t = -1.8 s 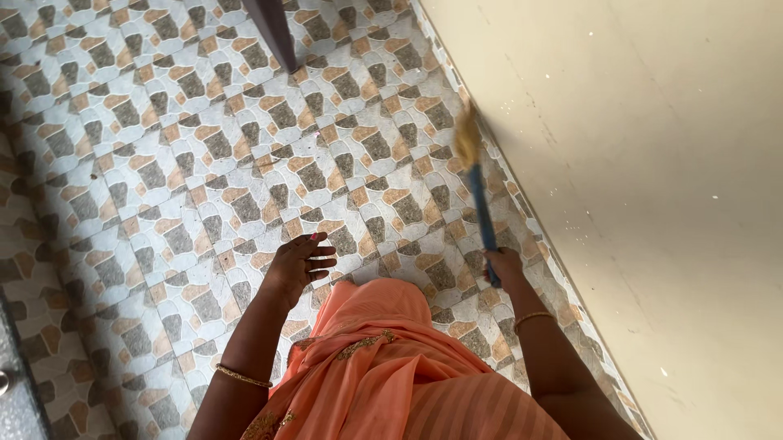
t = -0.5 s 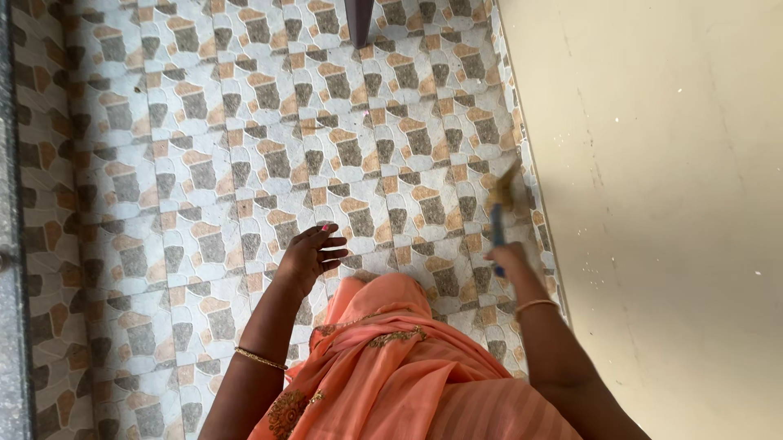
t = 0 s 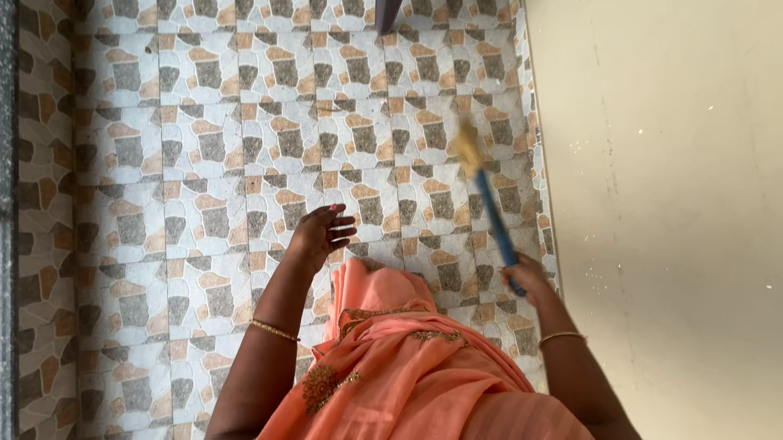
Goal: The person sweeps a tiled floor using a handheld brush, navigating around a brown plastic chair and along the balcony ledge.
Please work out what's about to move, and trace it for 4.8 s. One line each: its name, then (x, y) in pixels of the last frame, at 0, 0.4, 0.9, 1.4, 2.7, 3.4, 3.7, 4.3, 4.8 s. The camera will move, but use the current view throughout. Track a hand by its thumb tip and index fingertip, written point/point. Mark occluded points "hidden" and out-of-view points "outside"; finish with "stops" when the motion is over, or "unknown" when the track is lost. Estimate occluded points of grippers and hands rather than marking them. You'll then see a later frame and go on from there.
straw broom with blue handle: (486, 198) (458, 243) (500, 218) (421, 197) (495, 209) (526, 179) (562, 125) (547, 73) (536, 55)
left hand: (332, 209)/(345, 207) (318, 217)/(332, 215) (305, 213)/(320, 211) (307, 212)/(316, 209) (378, 177)/(380, 179) (419, 136)/(420, 143) (427, 100)/(429, 109) (420, 70)/(425, 79) (386, 55)/(389, 62)
right hand: (501, 272)/(507, 256) (460, 291)/(466, 289) (490, 267)/(495, 268) (463, 266)/(461, 249) (509, 252)/(512, 253) (548, 227)/(546, 227) (589, 190)/(587, 179) (586, 131)/(583, 125) (592, 89)/(586, 88)

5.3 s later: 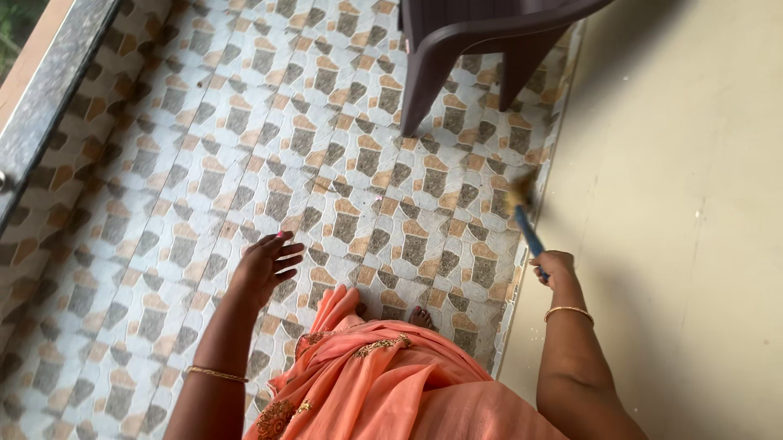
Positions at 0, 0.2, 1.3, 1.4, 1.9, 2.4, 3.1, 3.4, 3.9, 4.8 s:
straw broom with blue handle: (524, 221) (494, 203) (469, 239) (439, 234) (444, 235) (399, 206) (399, 215) (345, 256) (430, 221) (476, 205)
left hand: (280, 237)/(293, 234) (270, 246)/(282, 244) (273, 260)/(286, 258) (270, 260)/(284, 257) (252, 261)/(268, 258) (244, 261)/(259, 259) (236, 273)/(251, 267) (244, 272)/(260, 269) (246, 275)/(261, 271) (265, 267)/(279, 263)
right hand: (531, 261)/(535, 260) (546, 261)/(546, 250) (478, 267)/(479, 269) (459, 267)/(462, 267) (459, 271)/(463, 271) (432, 261)/(432, 257) (420, 267)/(422, 268) (373, 283)/(374, 280) (434, 255)/(437, 256) (493, 240)/(498, 242)

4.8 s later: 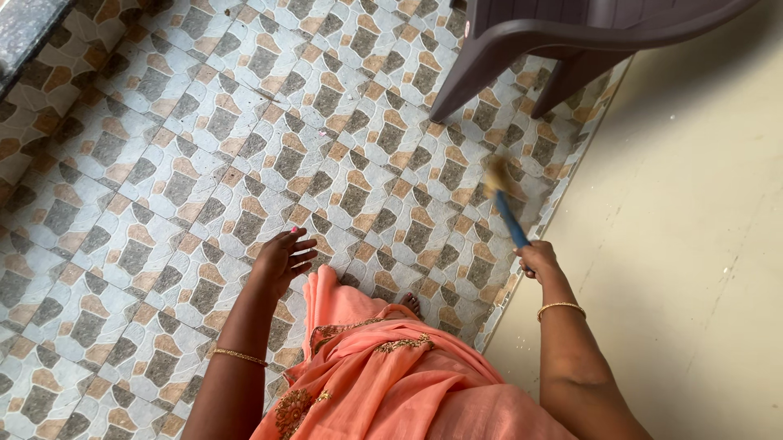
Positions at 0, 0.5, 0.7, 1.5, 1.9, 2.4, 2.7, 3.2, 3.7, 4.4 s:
straw broom with blue handle: (505, 211) (434, 206) (447, 193) (263, 187) (145, 344) (204, 252) (106, 288) (125, 223) (167, 237) (239, 286)
left hand: (294, 231)/(306, 230) (306, 227)/(317, 226) (296, 231)/(308, 229) (300, 230)/(302, 234) (193, 355)/(198, 357) (207, 307)/(213, 306) (140, 304)/(147, 303) (150, 273)/(157, 274) (192, 252)/(193, 257) (255, 301)/(258, 303)
right hand: (515, 250)/(519, 253) (460, 249)/(463, 251) (464, 256)/(466, 253) (320, 257)/(319, 243) (375, 219)/(381, 200) (379, 202)/(385, 181) (402, 208)/(409, 188) (415, 208)/(423, 187) (424, 212)/(431, 191) (409, 184)/(408, 161)

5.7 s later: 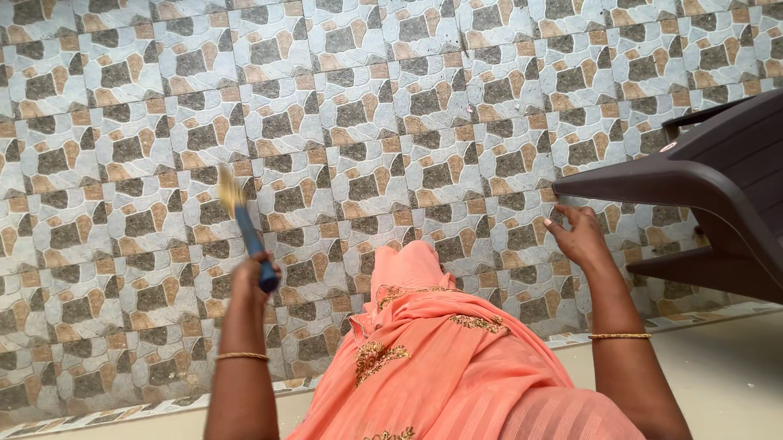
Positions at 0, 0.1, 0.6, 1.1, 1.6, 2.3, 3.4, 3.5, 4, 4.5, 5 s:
straw broom with blue handle: (246, 225) (267, 253) (292, 189) (371, 230) (417, 199) (472, 185) (499, 233) (504, 246) (520, 208) (597, 208) (578, 202)
left hand: (266, 253)/(269, 257) (292, 269)/(290, 271) (296, 241)/(296, 244) (362, 261)/(362, 265) (390, 233)/(412, 255) (372, 237)/(384, 237) (436, 217)/(444, 217) (434, 218)/(442, 219) (452, 217)/(458, 218) stops
right hand: (547, 222)/(559, 205) (546, 225)/(559, 208) (544, 222)/(557, 203) (515, 231)/(529, 210) (411, 237)/(411, 251) (479, 221)/(477, 221) (541, 256)/(534, 249) (552, 259)/(549, 261) (561, 251)/(553, 233) (592, 254)/(596, 253) (572, 225)/(572, 228)

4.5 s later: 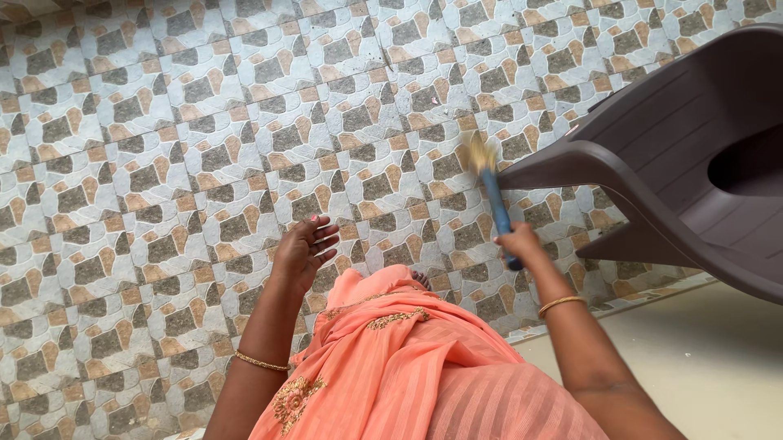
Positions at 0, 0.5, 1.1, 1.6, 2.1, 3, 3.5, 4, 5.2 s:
straw broom with blue handle: (494, 197) (475, 193) (428, 156) (453, 185) (369, 177) (344, 165) (374, 104) (386, 126) (353, 131)
left hand: (313, 220)/(327, 219) (317, 217)/(329, 219) (306, 213)/(318, 215) (292, 229)/(306, 228) (309, 198)/(321, 199) (277, 184)/(292, 185) (284, 181)/(298, 183) (261, 167)/(275, 168) (257, 171)/(270, 172)
right hand: (495, 242)/(502, 241) (473, 216)/(475, 219) (434, 228)/(437, 219) (494, 188)/(489, 195) (403, 202)/(406, 206) (373, 183)/(374, 188) (376, 170)/(388, 152) (378, 159)/(382, 161) (382, 150)/(385, 156)

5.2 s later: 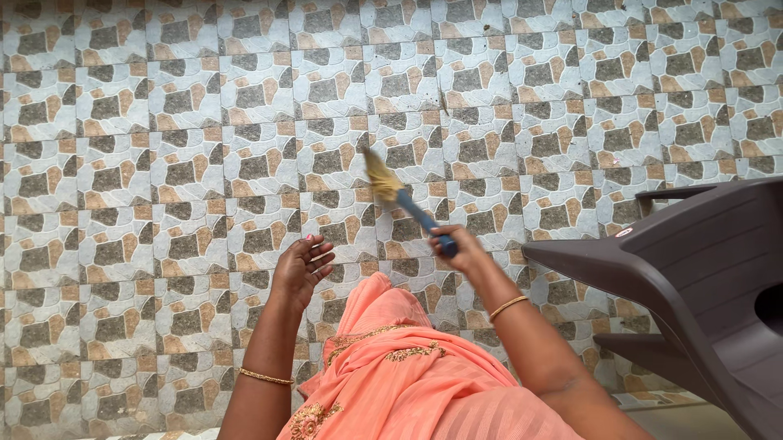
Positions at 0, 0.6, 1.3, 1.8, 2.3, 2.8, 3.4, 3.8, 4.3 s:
straw broom with blue handle: (407, 203) (413, 221) (472, 236) (547, 231) (523, 271) (489, 286) (518, 191) (323, 255) (215, 353)
left hand: (309, 240)/(321, 240) (337, 238)/(349, 238) (352, 253)/(362, 254) (355, 265)/(366, 265) (357, 265)/(369, 264) (369, 263)/(380, 263) (412, 279)/(419, 277) (368, 292)/(359, 298) (253, 401)/(253, 409)
right hand: (434, 232)/(434, 233) (453, 259)/(453, 255) (512, 288)/(512, 276) (534, 290)/(538, 283) (548, 312)/(549, 313) (550, 332)/(546, 315) (478, 281)/(489, 267) (386, 324)/(379, 310) (470, 272)/(465, 256)

